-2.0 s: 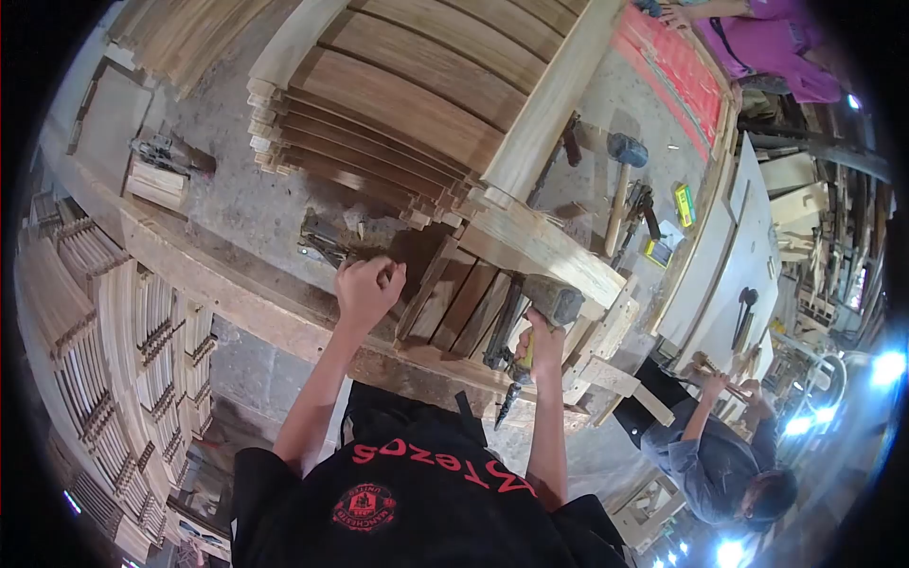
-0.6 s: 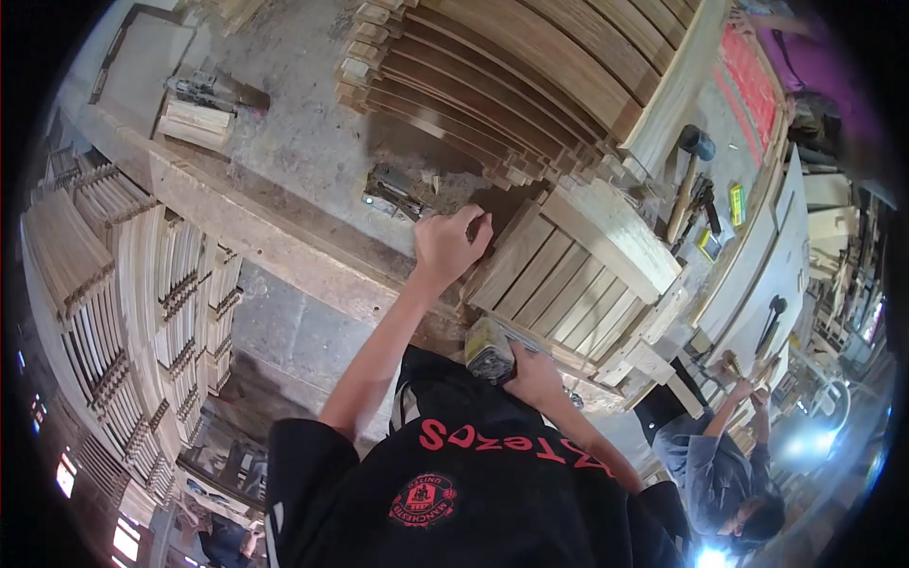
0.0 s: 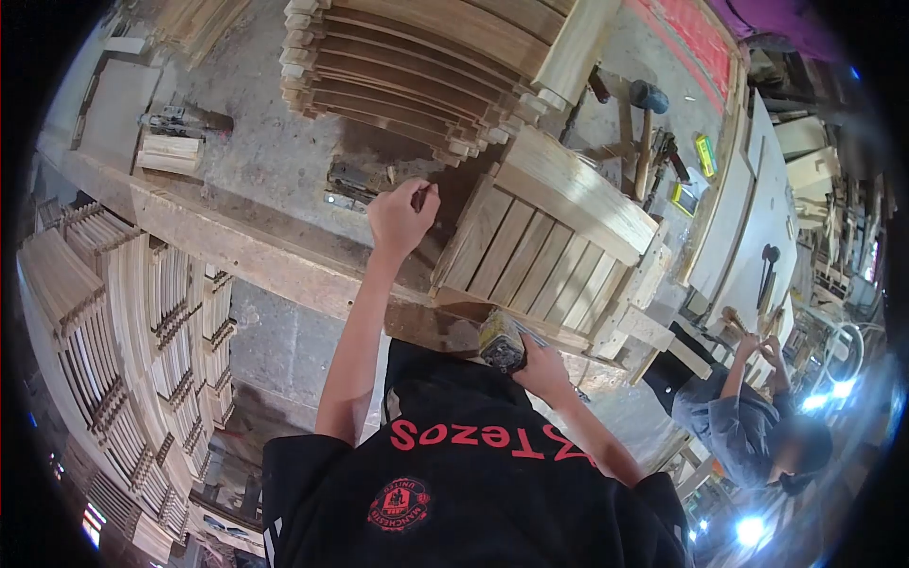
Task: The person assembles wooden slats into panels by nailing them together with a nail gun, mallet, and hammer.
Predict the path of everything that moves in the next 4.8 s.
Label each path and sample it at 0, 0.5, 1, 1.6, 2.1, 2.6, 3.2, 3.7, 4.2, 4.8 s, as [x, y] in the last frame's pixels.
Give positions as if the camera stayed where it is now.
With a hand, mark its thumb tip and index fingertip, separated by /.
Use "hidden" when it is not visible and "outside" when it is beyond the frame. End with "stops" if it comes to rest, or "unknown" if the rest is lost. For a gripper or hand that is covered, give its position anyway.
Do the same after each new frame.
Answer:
pneumatic nail gun: [501, 342] [525, 353] [566, 366] [592, 372] [646, 355] [648, 343] [649, 329] stops
slatted wooden panel: [531, 263] [531, 263] [531, 263] [531, 263] [531, 263] [531, 263] [531, 263] [520, 254] [541, 247] [555, 218]
metal toggle clamp with red handle: [352, 189] [352, 189] [352, 189] [388, 193] [346, 185] stops
left hand: [434, 187]/[427, 189] [427, 183]/[421, 183] [424, 180]/[421, 185] [414, 177]/[415, 181] [362, 246]/[333, 229] [576, 73]/[598, 87] [795, 160]/[778, 166] [450, 258]/[442, 240] [495, 263]/[463, 244] [315, 277]/[349, 306]
right hand: [514, 372]/[523, 334] [533, 377]/[543, 345] [569, 389]/[579, 362] [592, 392]/[602, 369] [634, 363]/[632, 362] [726, 177]/[704, 164] [614, 278]/[626, 268] [617, 272]/[627, 261] [597, 297]/[614, 293] [696, 305]/[724, 285]

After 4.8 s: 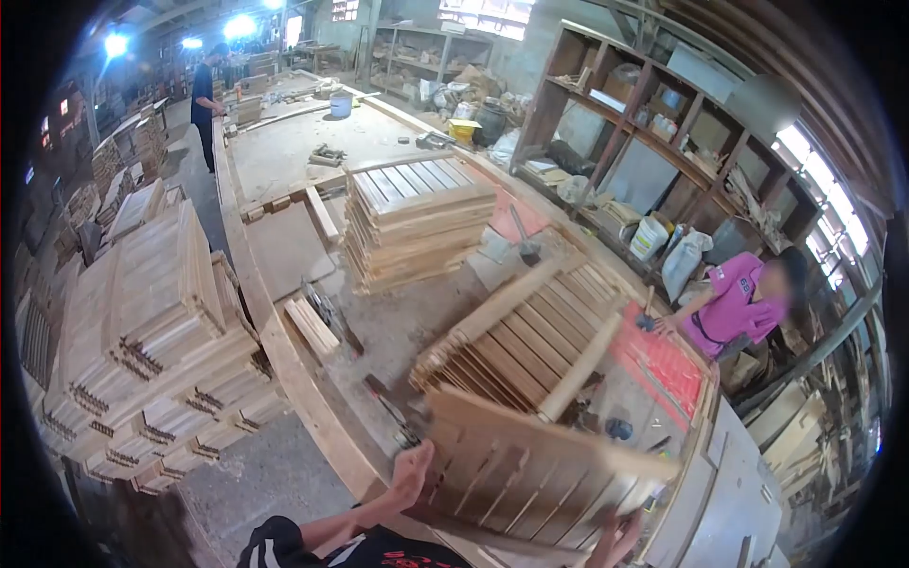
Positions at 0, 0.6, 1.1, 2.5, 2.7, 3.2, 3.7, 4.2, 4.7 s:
slatted wooden panel: [533, 483] [443, 157] [417, 166] [419, 176] stops
slatted wooden panel: [533, 327] [533, 327] [533, 327] [533, 327] [533, 327] [533, 327] [533, 327] [547, 337] [509, 428]
left hand: [427, 444]/[425, 468] [359, 170]/[373, 181] [411, 199]/[403, 181] [412, 206]/[402, 191] [421, 199]/[408, 184] [413, 204]/[404, 193] [413, 208]/[408, 189] [421, 316]/[422, 328] [418, 418]/[432, 412]
right hand: [611, 515]/[635, 506] [518, 402]/[530, 394] [484, 485]/[492, 482] [514, 430]/[519, 432] [510, 437]/[514, 437] [503, 454]/[507, 455] [563, 433]/[561, 437] [556, 388]/[571, 409] [464, 520]/[477, 516]

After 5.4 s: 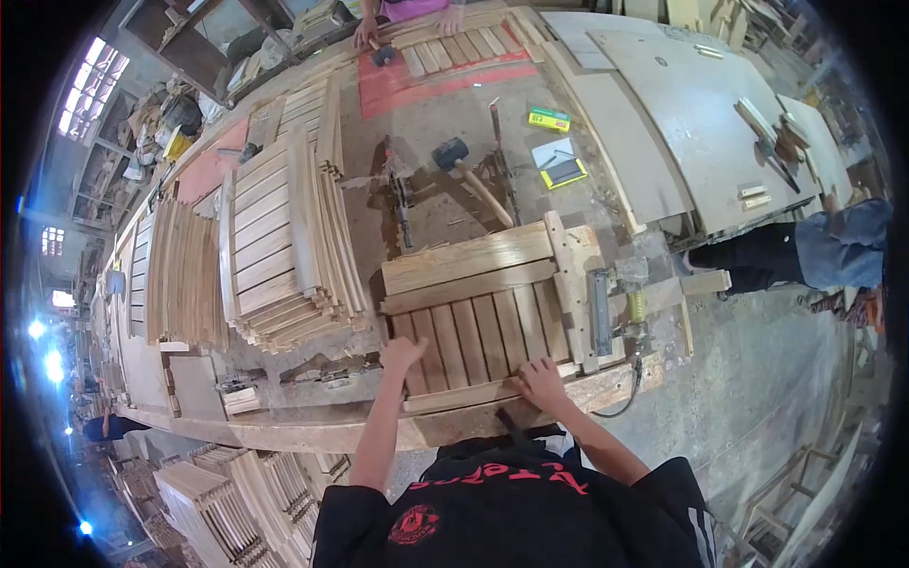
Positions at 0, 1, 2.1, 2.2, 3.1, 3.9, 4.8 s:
pneumatic nail gun: [614, 307] [614, 307] [614, 307] [614, 307] [614, 307] [614, 307] [563, 281]
metal toggle clamp with red handle: [334, 376] [334, 376] [339, 362] [344, 361] [344, 361] hidden [361, 365]
left hand: [426, 333]/[410, 344] [317, 378]/[317, 377] [373, 346]/[371, 351] [388, 307]/[385, 314] [378, 152]/[383, 169] [387, 204]/[390, 206] [360, 355]/[357, 357]
right hand: [521, 381]/[525, 371] [521, 368]/[525, 367] [522, 355]/[528, 358] [521, 287]/[526, 289] [473, 131]/[480, 145] [535, 178]/[542, 169] [565, 278]/[568, 289]

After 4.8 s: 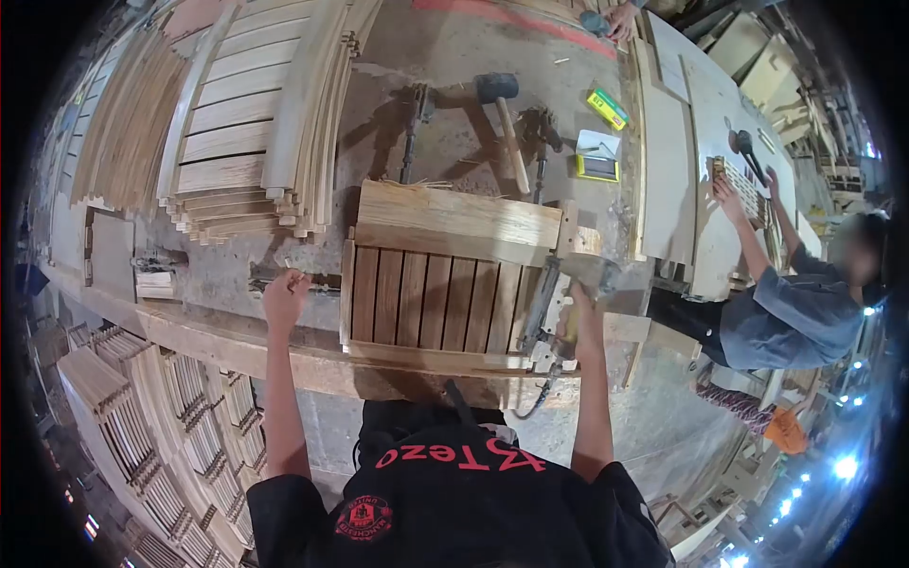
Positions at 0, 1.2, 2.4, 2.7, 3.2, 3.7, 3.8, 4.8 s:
pneumatic nail gun: [571, 288] [423, 257] [390, 383] [412, 385] [463, 390] [492, 392] [500, 394] [585, 346]
metal toggle clamp with red handle: [298, 281] [282, 280] [282, 280] [282, 280] [282, 280] [305, 280] [301, 278] [258, 280]
left hand: [307, 279]/[302, 279] [290, 272]/[289, 272] [285, 271]/[285, 269] [285, 271]/[286, 270] [284, 269]/[286, 269] [278, 267]/[282, 270] [278, 269]/[282, 272] [391, 146]/[421, 158]
right hand: [574, 286]/[569, 296] [416, 269]/[427, 275] [399, 406]/[400, 369] [422, 407]/[425, 374] [471, 413]/[478, 379] [504, 412]/[510, 379] [514, 416]/[519, 384] [583, 279]/[576, 280]

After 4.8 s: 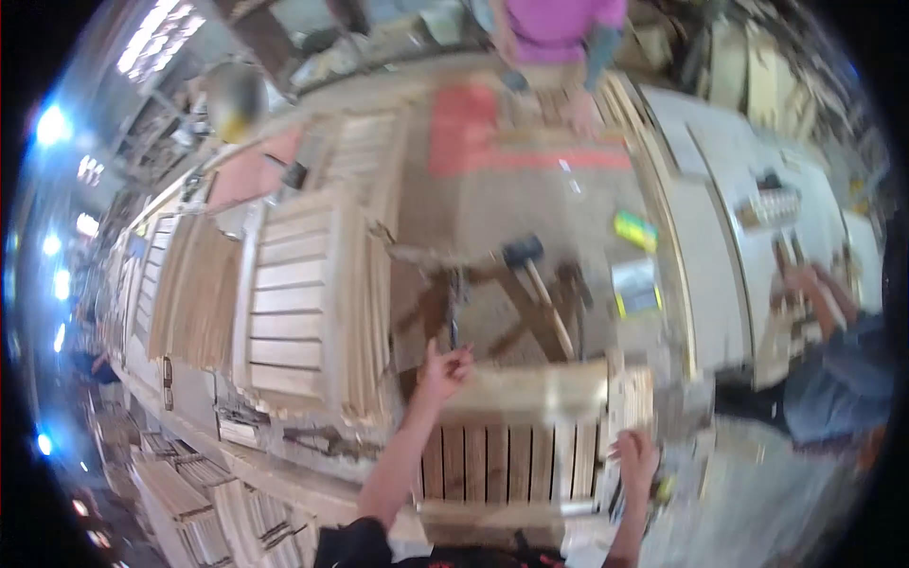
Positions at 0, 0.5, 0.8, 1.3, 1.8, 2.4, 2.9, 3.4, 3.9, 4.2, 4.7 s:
slatted wooden panel: [508, 461] [508, 461] [508, 461] [508, 461] [496, 454] [503, 454] [411, 513] [145, 267] [146, 284] [155, 275] [151, 281]
slatted wooden panel: [291, 298] [291, 298] [291, 298] [291, 298] [291, 298] [291, 298] [291, 298] [291, 298] [291, 298] [291, 298] [313, 300]
left hand: [435, 337]/[463, 347] [411, 318]/[443, 325] [433, 286]/[448, 317] [485, 403]/[482, 407] [415, 482]/[403, 470] [448, 479]/[414, 471] [293, 538]/[317, 534] [111, 375]/[118, 356] [125, 325]/[112, 322] [151, 327]/[140, 320] [140, 333]/[129, 324]
right hand: [626, 435]/[621, 435] [619, 243]/[586, 262] [564, 421]/[557, 429] [519, 409]/[551, 383] [569, 459]/[590, 448] [567, 469]/[597, 452] [544, 536]/[554, 516] [165, 467]/[167, 454] [273, 472]/[282, 461] [306, 467]/[311, 459] [320, 361]/[349, 341]

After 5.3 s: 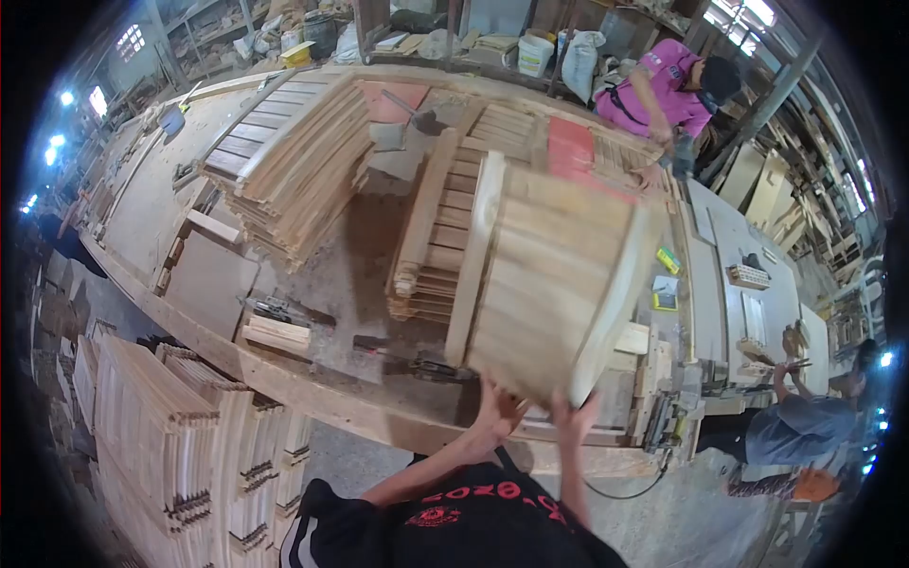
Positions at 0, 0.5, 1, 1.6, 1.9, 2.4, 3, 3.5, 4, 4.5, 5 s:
slatted wooden panel: [547, 277] [566, 371] [580, 391] [576, 389] [576, 391] [575, 389] [579, 386] stops
metal toggle clamp with red handle: [430, 366] [430, 366] [430, 366] [430, 366] [430, 366] [403, 359] [478, 360] [575, 306] hidden hidden hidden
metal toggle clamp with red handle: [559, 249] [559, 249] [559, 249] [559, 249] [559, 249] [559, 249] [559, 249] [559, 249] [547, 247] [578, 244] [608, 248]
metal toggle clamp with dark red handle: [635, 274] [635, 274] [635, 274] [635, 274] [635, 274] [635, 274] [635, 274] [635, 274] [642, 268] [637, 263] [656, 269]
left hand: [481, 365]/[512, 374] [498, 379]/[494, 376] [535, 388]/[513, 386] [510, 399]/[502, 392] [515, 396]/[507, 392] [349, 330]/[358, 332] [480, 377]/[466, 384] [601, 268]/[595, 274] [576, 188]/[569, 201] [575, 247]/[574, 260] [597, 311]/[592, 313]
right hand: [558, 392]/[582, 386] [552, 465]/[549, 460] [597, 430]/[600, 427] [596, 425]/[600, 424] [596, 426]/[600, 424] [595, 432]/[600, 426] [600, 427]/[606, 421] [669, 283]/[672, 282] [660, 246]/[655, 262] [655, 267]/[649, 278] [699, 371]/[709, 369]

